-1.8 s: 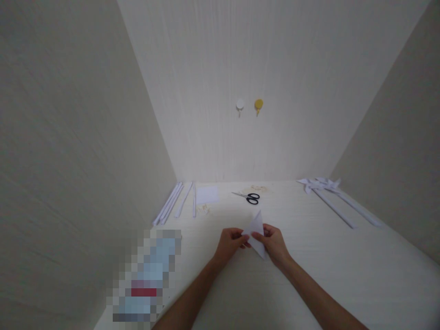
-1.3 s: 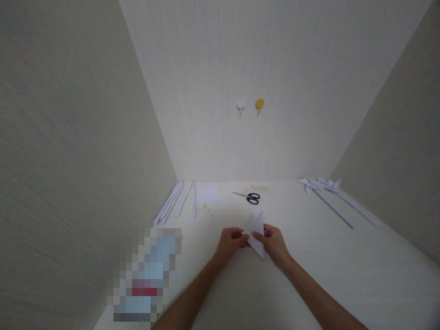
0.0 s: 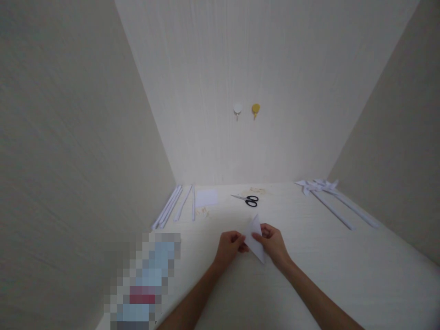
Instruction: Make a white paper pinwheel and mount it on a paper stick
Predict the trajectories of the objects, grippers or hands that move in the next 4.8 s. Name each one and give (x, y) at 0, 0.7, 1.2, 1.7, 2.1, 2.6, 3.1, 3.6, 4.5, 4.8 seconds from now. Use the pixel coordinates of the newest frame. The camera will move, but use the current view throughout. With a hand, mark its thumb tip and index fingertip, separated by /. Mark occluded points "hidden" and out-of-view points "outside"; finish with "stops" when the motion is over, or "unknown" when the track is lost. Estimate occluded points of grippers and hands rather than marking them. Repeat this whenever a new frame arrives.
folded white paper triangle: (254, 237) (258, 238) (257, 233) (258, 246) (259, 241) (259, 240) (260, 242) (263, 243) (262, 242) (255, 238)
left hand: (246, 235)/(247, 243) (250, 252)/(256, 243) (252, 252)/(260, 241) unknown
right hand: (252, 234)/(254, 231) (258, 233)/(258, 222) (241, 244)/(242, 227) (246, 229)/(249, 215) (254, 225)/(254, 207) (260, 214)/(264, 200) (254, 237)/(254, 208) (271, 262)/(262, 218) (270, 266)/(264, 220) (269, 270)/(261, 238)

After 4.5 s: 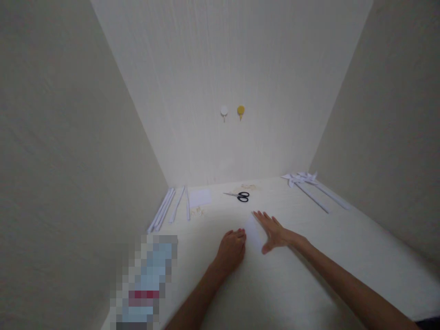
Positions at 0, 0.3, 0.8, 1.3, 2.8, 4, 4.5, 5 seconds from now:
folded white paper triangle: (254, 234) (247, 230) (246, 230) (248, 230) (242, 233) (248, 228) (246, 221) (247, 221)
left hand: (243, 242)/(249, 237) (242, 242)/(245, 231) (246, 241)/(243, 226) (244, 240)/(243, 225) (241, 250)/(238, 234) (245, 246)/(242, 227) (239, 229)/(238, 217) (239, 222)/(243, 227)
right hand: (262, 254)/(255, 214) (261, 257)/(253, 230) (251, 260)/(242, 239) (260, 247)/(257, 226) (252, 247)/(246, 229) (256, 231)/(255, 220) (255, 225)/(255, 211) (254, 226)/(255, 228)

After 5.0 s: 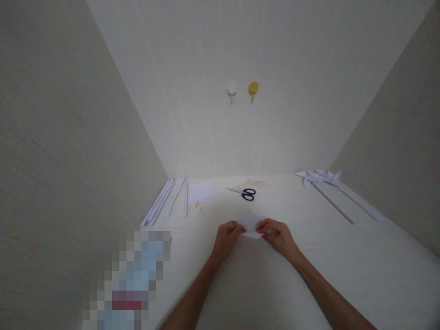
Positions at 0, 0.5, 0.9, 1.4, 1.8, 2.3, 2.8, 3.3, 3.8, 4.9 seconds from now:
folded white paper triangle: (250, 225) (252, 227) (250, 220) (234, 211) (231, 208) (227, 203) (229, 200) (231, 202) stops
black-handled scissors: (242, 192) (242, 192) (242, 192) (242, 192) (243, 195) (272, 208) (259, 225) (257, 232) stops
left hand: (241, 225)/(245, 232) (244, 231)/(243, 219) (245, 226)/(246, 228) (236, 219)/(235, 220) (233, 215)/(233, 216) (231, 209)/(230, 210) (231, 206)/(231, 205) (232, 206)/(232, 204) (235, 208)/(235, 206) (234, 208)/(235, 207)
right hand: (258, 232)/(259, 235) (260, 231)/(259, 229) (262, 223)/(266, 211) (252, 196)/(251, 195) (251, 199)/(251, 198) (270, 217)/(270, 222) (258, 236)/(266, 242) (255, 243)/(271, 245) stops

